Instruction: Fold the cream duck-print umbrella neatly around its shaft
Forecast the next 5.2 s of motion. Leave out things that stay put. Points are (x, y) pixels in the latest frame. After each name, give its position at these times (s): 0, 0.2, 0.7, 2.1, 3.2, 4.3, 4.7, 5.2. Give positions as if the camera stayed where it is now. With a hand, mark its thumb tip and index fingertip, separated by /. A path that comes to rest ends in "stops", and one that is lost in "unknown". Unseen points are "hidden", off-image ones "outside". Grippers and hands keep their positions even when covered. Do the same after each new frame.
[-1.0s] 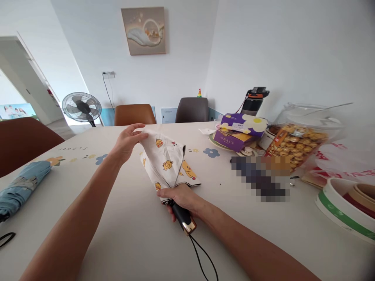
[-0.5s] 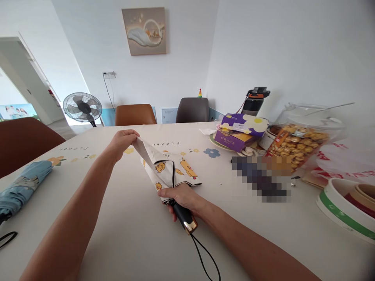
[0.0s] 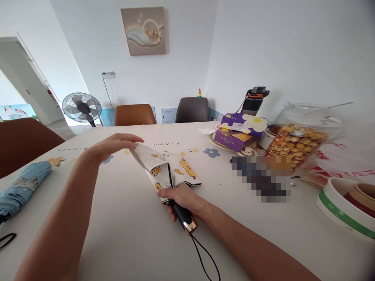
cream duck-print folding umbrella: (168, 180) (166, 180) (171, 178) (173, 174) (169, 179) (165, 178) (163, 185) (163, 186)
left hand: (137, 143)/(141, 141) (154, 161)/(161, 145) (165, 190)/(165, 180) (146, 187)/(151, 187) (161, 154)/(156, 152) (159, 156)/(160, 158) (151, 153)/(151, 155) (148, 157)/(146, 157)
right hand: (159, 193)/(166, 198) (159, 193)/(165, 196) (160, 195)/(165, 195) (168, 179)/(171, 184) (162, 191)/(166, 191) (159, 187)/(155, 184) (154, 196)/(158, 195) (154, 195)/(157, 199)

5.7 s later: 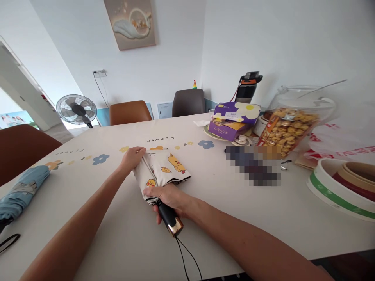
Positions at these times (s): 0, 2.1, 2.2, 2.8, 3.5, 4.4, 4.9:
cream duck-print folding umbrella: (158, 181) (153, 181) (153, 179) (158, 175) (162, 172) (160, 172) (164, 173)
right hand: (144, 191)/(150, 196) (142, 198)/(148, 195) (144, 196)/(150, 193) (149, 191)/(157, 191) (162, 161)/(157, 179) (155, 178)/(161, 182) (160, 183)/(163, 181)

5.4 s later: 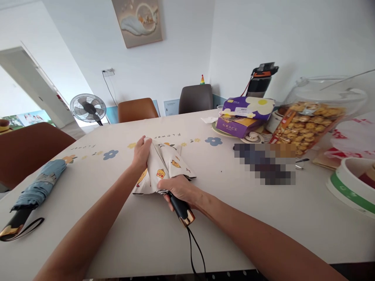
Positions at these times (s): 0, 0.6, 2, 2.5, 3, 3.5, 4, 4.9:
cream duck-print folding umbrella: (165, 173) (173, 163) (168, 174) (171, 169) (169, 170) (174, 170) (174, 171) (170, 166)
right hand: (159, 187)/(164, 186) (168, 173)/(169, 174) (156, 178)/(160, 181) (160, 172)/(164, 172) (160, 170)/(158, 169) (161, 174)/(163, 176) (161, 175)/(164, 177) (162, 169)/(163, 173)

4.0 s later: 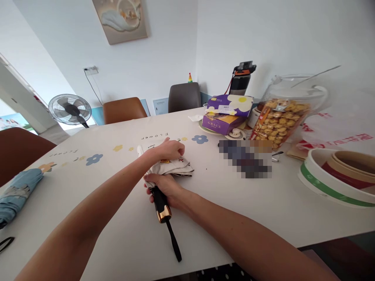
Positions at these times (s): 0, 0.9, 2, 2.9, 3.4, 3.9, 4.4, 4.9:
cream duck-print folding umbrella: (159, 172) (154, 168) (157, 165) (161, 165) (152, 170) (149, 167) stops
left hand: (178, 155)/(181, 158) (114, 163)/(116, 160) (120, 176)/(122, 177) (156, 150)/(152, 146) (142, 142)/(146, 144) (136, 141)/(138, 140) (136, 140)/(140, 140) (135, 141)/(137, 140)
right hand: (145, 178)/(149, 179) (145, 172)/(147, 175) (152, 171)/(157, 174) (150, 174)/(153, 177) (142, 183)/(145, 187) (139, 179)/(139, 182) (138, 178)/(139, 176) (138, 178)/(140, 174)

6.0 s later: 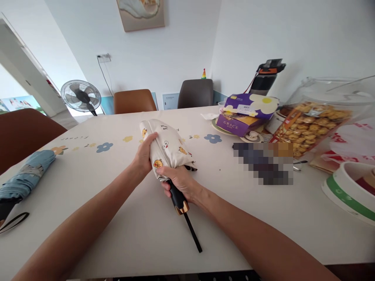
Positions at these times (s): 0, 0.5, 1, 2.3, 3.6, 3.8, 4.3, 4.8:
cream duck-print folding umbrella: (165, 158) (163, 160) (165, 163) (158, 172) (164, 164) stops
left hand: (158, 133)/(163, 136) (146, 126)/(156, 129) (152, 134)/(154, 138) (145, 132)/(144, 133) (131, 138)/(130, 134) (131, 138)/(131, 134) (143, 136)/(141, 134) (142, 140)/(139, 134)
right hand: (156, 170)/(161, 171) (154, 175)/(156, 177) (155, 178)/(160, 179) (149, 197)/(156, 198) (156, 176)/(160, 178) (156, 174)/(160, 175) stops

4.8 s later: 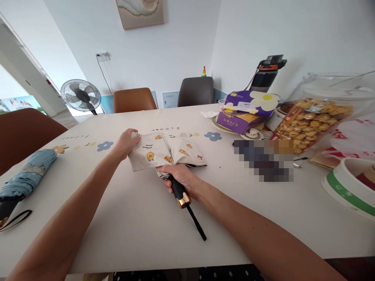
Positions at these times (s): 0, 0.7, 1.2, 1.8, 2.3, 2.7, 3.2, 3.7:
cream duck-print folding umbrella: (166, 162) (169, 158) (170, 157) (172, 158) (173, 158) (173, 159) (170, 160) (160, 167)
left hand: (142, 138)/(139, 132) (145, 134)/(143, 135) (143, 136)/(142, 137) (146, 140)/(143, 141) (146, 138)/(144, 141) (146, 137)/(144, 132) (163, 141)/(158, 145) (144, 133)/(142, 135)
right hand: (158, 169)/(161, 171) (160, 164)/(161, 167) (163, 156)/(164, 164) (164, 157)/(168, 163) (164, 163)/(170, 166) (164, 164)/(170, 167) (160, 170)/(166, 171) (153, 181)/(159, 184)

